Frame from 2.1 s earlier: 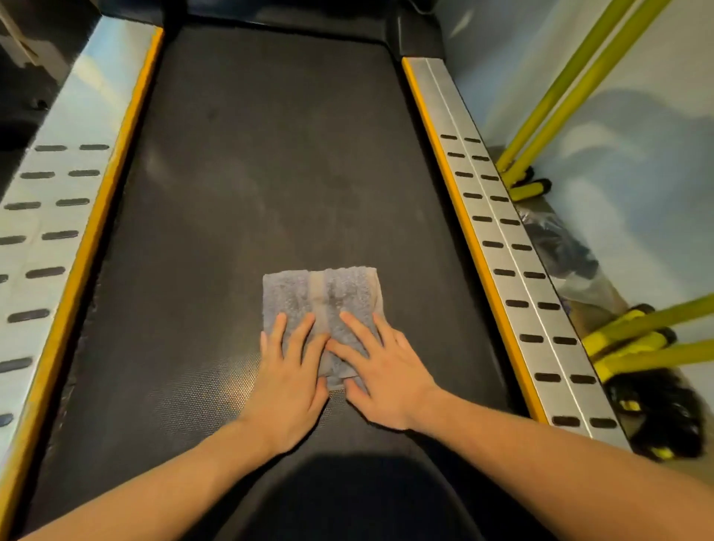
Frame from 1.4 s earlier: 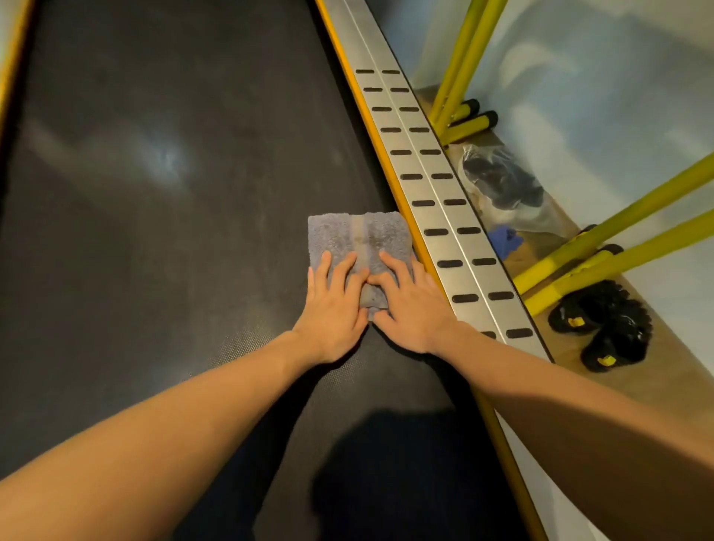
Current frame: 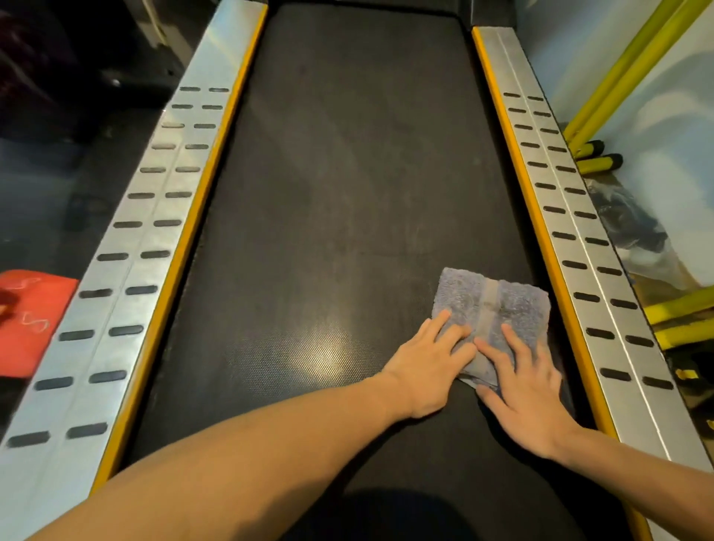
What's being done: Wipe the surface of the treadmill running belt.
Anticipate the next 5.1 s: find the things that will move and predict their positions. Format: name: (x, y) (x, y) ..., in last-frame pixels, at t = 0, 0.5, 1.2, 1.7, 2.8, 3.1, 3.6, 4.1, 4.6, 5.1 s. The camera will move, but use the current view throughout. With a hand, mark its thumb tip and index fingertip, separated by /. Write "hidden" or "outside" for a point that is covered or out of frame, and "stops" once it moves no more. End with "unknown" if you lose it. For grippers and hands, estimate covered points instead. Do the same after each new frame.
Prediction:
folded gray towel: (489, 326) (300, 304) (243, 302) (225, 414) (441, 444) (541, 463) outside outside outside outside
left hand: (440, 375)/(459, 343) (265, 352)/(272, 325) (219, 346)/(230, 288) (201, 477)/(200, 425) (462, 505)/(443, 437) (555, 524)/(539, 457) outside outside outside outside
right hand: (473, 382)/(475, 338) (278, 359)/(281, 310) (226, 357)/(225, 308) (205, 498)/(198, 436) (462, 520)/(449, 458) (554, 535)/(544, 474) outside outside outside outside

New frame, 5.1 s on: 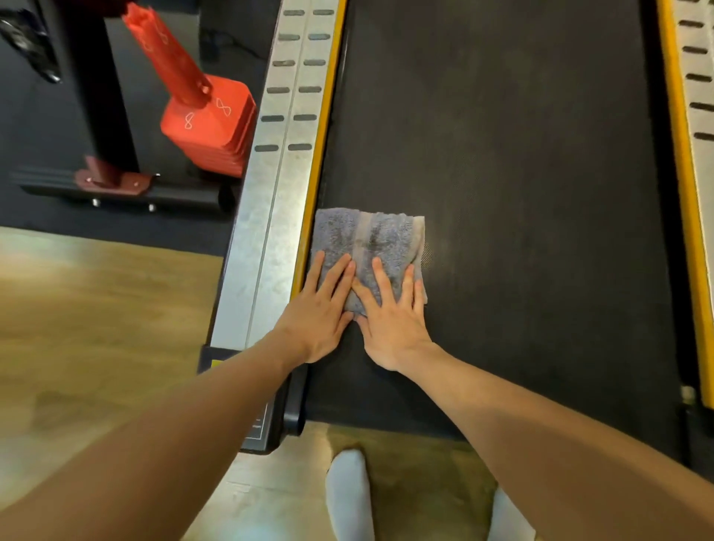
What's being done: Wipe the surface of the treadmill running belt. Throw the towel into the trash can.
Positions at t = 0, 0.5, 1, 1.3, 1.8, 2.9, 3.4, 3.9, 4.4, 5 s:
folded gray towel: (367, 261) (362, 299) (372, 371) (376, 379) (577, 406) (629, 424) outside hidden hidden hidden
left hand: (356, 308)/(349, 264) (355, 359)/(344, 306) (369, 424)/(355, 365) (380, 429)/(364, 377) (582, 460)/(568, 407) (604, 375)/(593, 355) outside unknown
right hand: (357, 313)/(355, 271) (355, 359)/(352, 314) (371, 428)/(362, 380) (395, 438)/(378, 391) (594, 468)/(582, 419) (672, 398)/(668, 373) outside unknown

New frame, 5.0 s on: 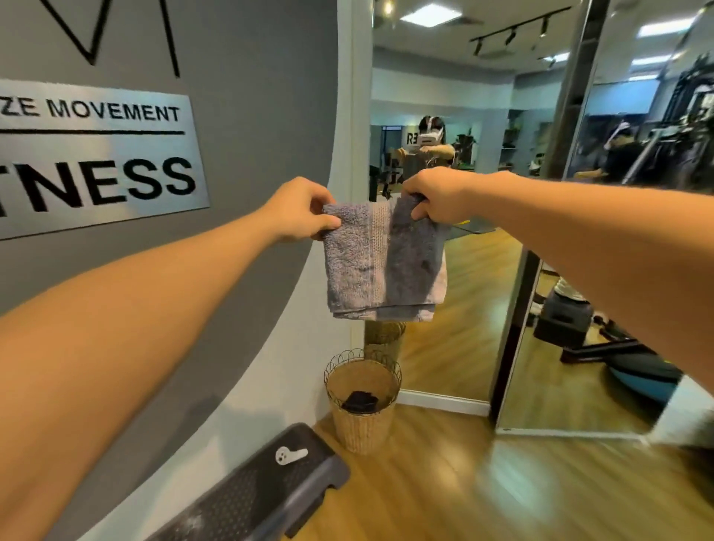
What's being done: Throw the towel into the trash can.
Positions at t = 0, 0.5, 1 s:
folded gray towel: (385, 259) (401, 230) (392, 223)
left hand: (334, 225)/(333, 221) (372, 203)/(371, 201) (371, 210)/(371, 207)
right hand: (415, 216)/(419, 212) (424, 202)/(427, 197) (408, 207)/(408, 205)

